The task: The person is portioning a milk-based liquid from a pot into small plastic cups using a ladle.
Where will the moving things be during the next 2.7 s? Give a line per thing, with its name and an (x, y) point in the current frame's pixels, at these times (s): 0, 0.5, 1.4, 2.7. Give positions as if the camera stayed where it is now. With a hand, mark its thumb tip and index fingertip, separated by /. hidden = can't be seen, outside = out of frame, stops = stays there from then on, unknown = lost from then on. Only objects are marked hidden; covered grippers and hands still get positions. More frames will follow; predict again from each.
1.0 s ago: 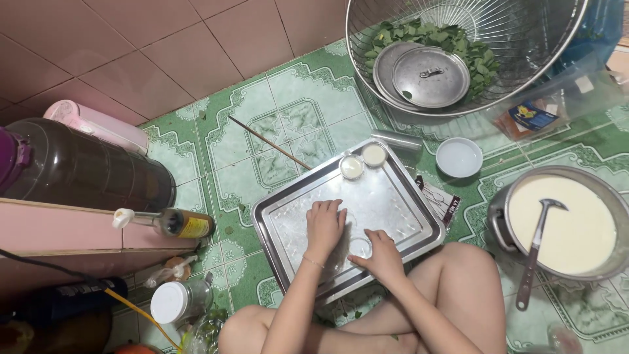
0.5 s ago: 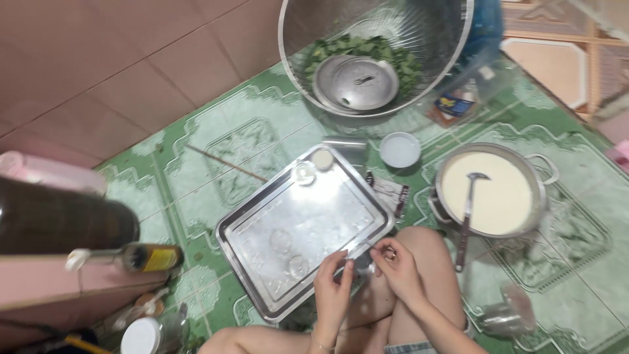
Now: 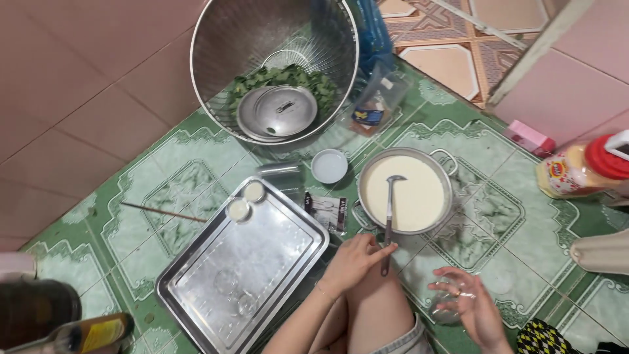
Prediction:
metal ladle with dark handle: (389, 219) (381, 210) (380, 215) (367, 195)
small clear plastic cup: (455, 291) (462, 284) (467, 290) (435, 213)
left hand: (373, 257)/(395, 244) (392, 241)/(388, 223) (385, 234)/(382, 223) (350, 194)/(357, 193)
right hand: (475, 275)/(443, 270) (485, 270)/(464, 255) (487, 271)/(482, 267) (457, 214)/(455, 214)

